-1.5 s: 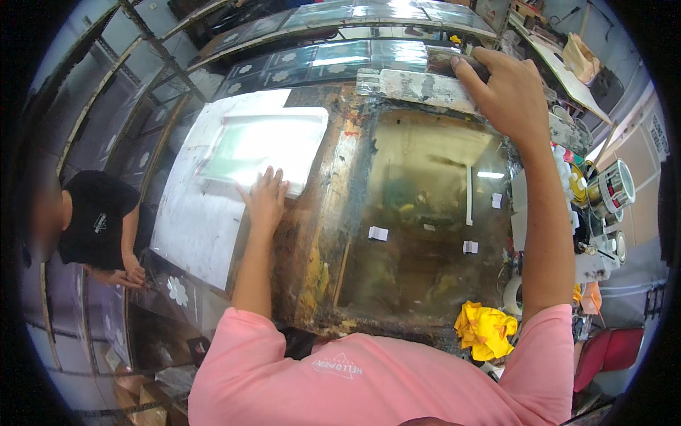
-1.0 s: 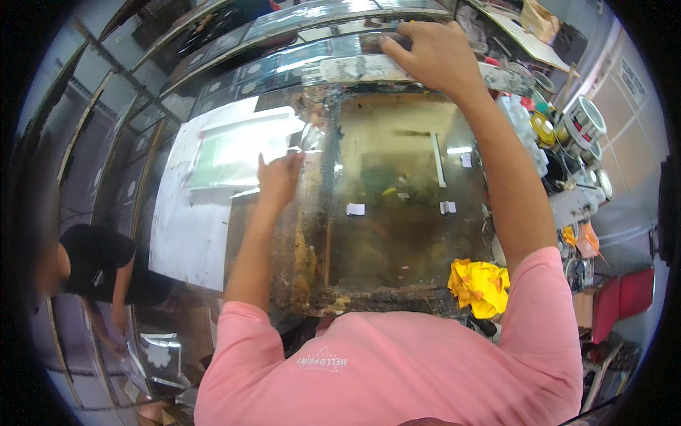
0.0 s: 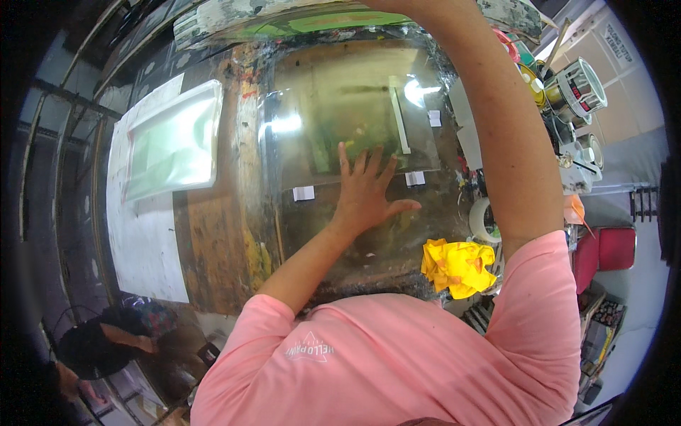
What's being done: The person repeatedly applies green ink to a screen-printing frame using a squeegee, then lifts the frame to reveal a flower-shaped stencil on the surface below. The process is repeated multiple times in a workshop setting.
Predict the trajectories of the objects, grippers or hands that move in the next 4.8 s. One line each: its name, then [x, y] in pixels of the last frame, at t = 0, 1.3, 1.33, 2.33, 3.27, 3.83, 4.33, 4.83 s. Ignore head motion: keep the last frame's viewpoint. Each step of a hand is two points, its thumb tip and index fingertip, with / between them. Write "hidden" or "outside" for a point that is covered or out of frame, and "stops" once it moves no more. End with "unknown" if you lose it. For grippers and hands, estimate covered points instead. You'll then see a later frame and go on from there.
screen-printing frame: [340, 13] [355, 118] [355, 115] [358, 103] [342, 39] outside [343, 10] [312, 11]
wooden squeegee: hidden [358, 87] [357, 81] [378, 155] [358, 7] outside outside outside
clear plastic sheet: [349, 126] hidden hidden hidden [345, 123] [248, 139] [149, 173] [138, 240]
left hand: [415, 207]/[393, 157] [327, 216]/[286, 179] [328, 217]/[285, 178] [320, 191]/[273, 160] [336, 196]/[292, 164] [184, 166]/[171, 156] [118, 207]/[109, 205] [211, 162]/[201, 144]
right hand: outside [338, 100]/[347, 88] [336, 93]/[346, 81] [349, 165]/[363, 143] [304, 12]/[353, 5] outside outside outside

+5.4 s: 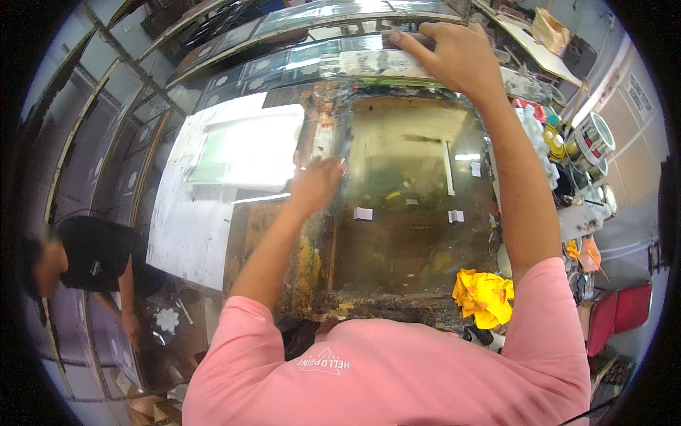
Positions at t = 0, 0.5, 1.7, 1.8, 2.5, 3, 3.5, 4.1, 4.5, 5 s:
screen-printing frame: [426, 68] [431, 75] [425, 82] [424, 85] [416, 116] [417, 157] [415, 159] [416, 155] [428, 135] [424, 73]
wooden squeegee: [426, 43] [418, 44] hidden hidden [424, 93] [421, 212] [411, 106] [426, 201] [434, 132] hidden
clear plastic sheet: [293, 151] [393, 158] [409, 165] [407, 165] [416, 182] [416, 182] [416, 182] [416, 182] [416, 182] [413, 161]
left hand: [344, 170]/[333, 157] [447, 228]/[427, 178] [464, 252]/[449, 202] [463, 253]/[449, 203] [377, 151]/[348, 130] [377, 236]/[345, 194] [380, 239]/[344, 192] [377, 228]/[342, 190] [369, 173]/[331, 145] [385, 219]/[353, 186]
right hand: [395, 40]/[425, 39] [393, 37]/[428, 51] [394, 35]/[434, 47] [394, 34]/[432, 46] [402, 94]/[435, 94] [403, 220]/[413, 207] [396, 110]/[408, 109] [408, 204]/[422, 192] [412, 131]/[431, 121] [402, 35]/[434, 45]

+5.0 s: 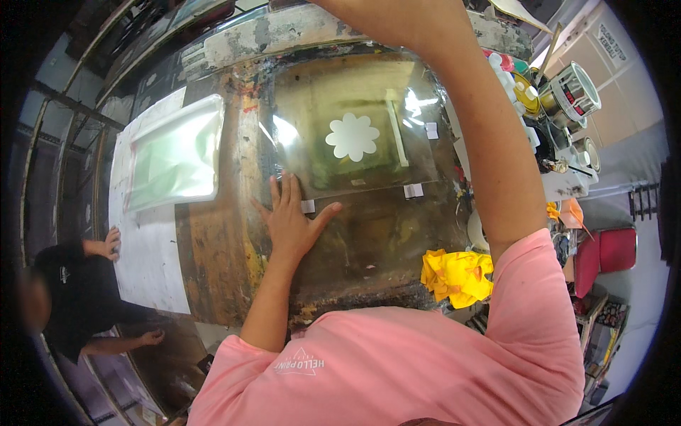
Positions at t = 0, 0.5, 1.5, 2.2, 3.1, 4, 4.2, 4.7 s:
screen-printing frame: [340, 30] [344, 31] [332, 36] [350, 47] [349, 52] [341, 48] [346, 50] [347, 51]
clear plastic sheet: [351, 136] [306, 131] [153, 278] [153, 278] hidden hidden hidden hidden
clear plastic sheet: hidden hidden [173, 163] [291, 145] [346, 141] stops
left hand: [332, 205]/[290, 174] [240, 155]/[222, 135] [201, 174]/[193, 159] [355, 215]/[330, 160] [424, 214]/[399, 158] [423, 211]/[408, 161] stops
right hand: outside outside [323, 4]/outside [293, 12]/[354, 6] outside [292, 8]/[351, 5] stops

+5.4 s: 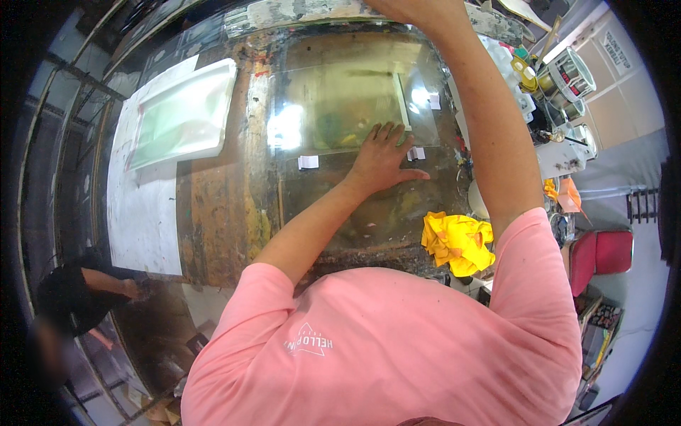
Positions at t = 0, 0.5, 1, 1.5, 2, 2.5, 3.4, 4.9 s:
screen-printing frame: [362, 11] [362, 83] [363, 93] [363, 95] [367, 82] outside [340, 1] outside
wooden squeegee: hidden [379, 116] [366, 86] [356, 48] [378, 128] outside outside hidden
clear plastic sheet: [351, 106] hidden hidden hidden hidden [368, 81] [148, 133] [136, 273]
left hand: [424, 174]/[406, 132] [325, 157]/[289, 130] [327, 188]/[293, 157] [330, 187]/[281, 142] [320, 152]/[276, 123] [325, 167]/[286, 136] [140, 182]/[125, 173] [413, 181]/[391, 125]
right hand: outside [359, 123]/[373, 111] [349, 98]/[353, 83] [338, 57]/[344, 47] [355, 133]/[372, 114] outside outside outside

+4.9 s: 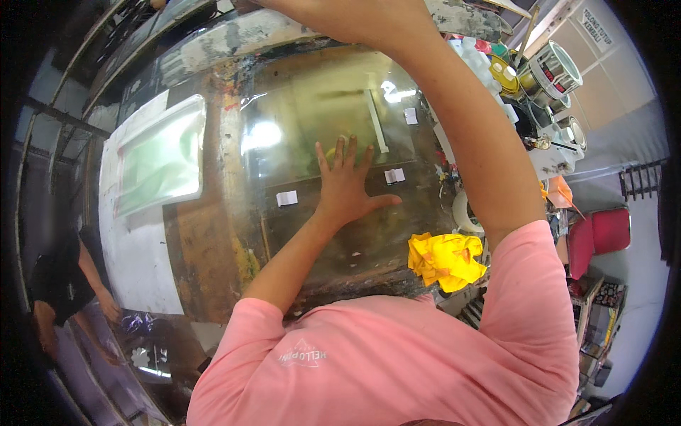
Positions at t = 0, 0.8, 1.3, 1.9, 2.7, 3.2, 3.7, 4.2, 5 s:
screen-printing frame: [319, 27] [307, 33] [313, 64] [337, 121] [335, 111] [337, 83] [303, 13] [299, 27] [313, 30]
wooden squeegee: hidden hidden [323, 30] [342, 123] [346, 122] [336, 71] outside outside outside
clear plastic sheet: [321, 130] [323, 132] [311, 159] [311, 159] [311, 159] [311, 159] [319, 117] [176, 160] [120, 330]
left hand: [395, 202]/[368, 146] [396, 203]/[370, 157] [287, 136]/[260, 120] [313, 221]/[270, 185] [311, 212]/[260, 177] [278, 156]/[221, 134] [306, 161]/[270, 137] [149, 208]/[135, 198] [170, 174]/[170, 168]
right hand: outside outside [281, 34]/[330, 17] [328, 142]/[329, 125] [325, 137]/[334, 121] [300, 83]/[328, 62] outside outside outside

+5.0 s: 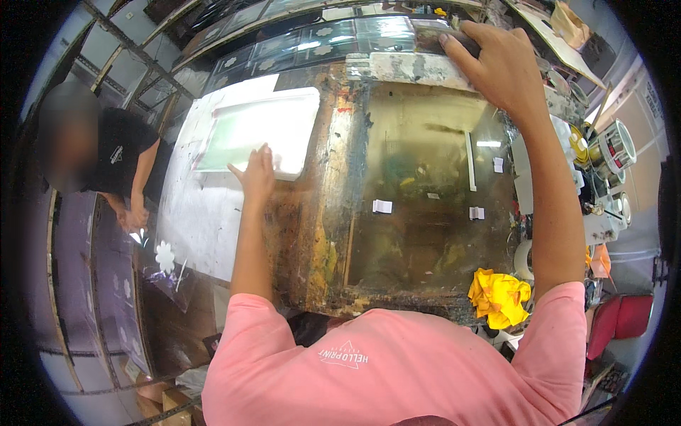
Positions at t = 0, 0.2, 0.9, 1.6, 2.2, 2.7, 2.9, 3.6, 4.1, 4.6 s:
screen-printing frame: [458, 72] [463, 69] [459, 68] [453, 72] [458, 76] [458, 78] [456, 78] [447, 128] [437, 146] [435, 149]
wooden squeegee: [455, 40] [466, 36] hidden hidden hidden hidden hidden [455, 133] [441, 200] [432, 91]
clear plastic sheet: [259, 134] [294, 133] [426, 157] [426, 159] [429, 159] [430, 157] [429, 158] [429, 191] hidden hidden
left hand: [269, 150]/[267, 145] [318, 147]/[315, 146] [472, 241]/[466, 186] [473, 240]/[466, 191] [470, 236]/[458, 191] [470, 237]/[459, 193] [472, 237]/[461, 194] [396, 165]/[352, 129] [395, 231]/[367, 191] [397, 231]/[361, 181]
right hand: [449, 42]/[464, 29] [445, 31]/[471, 40] [439, 26]/[465, 36] [443, 35]/[465, 42] [443, 32]/[467, 45] [442, 31]/[467, 45] [441, 32]/[466, 45] [437, 132]/[454, 116] [426, 205]/[431, 186] [415, 93]/[423, 86]

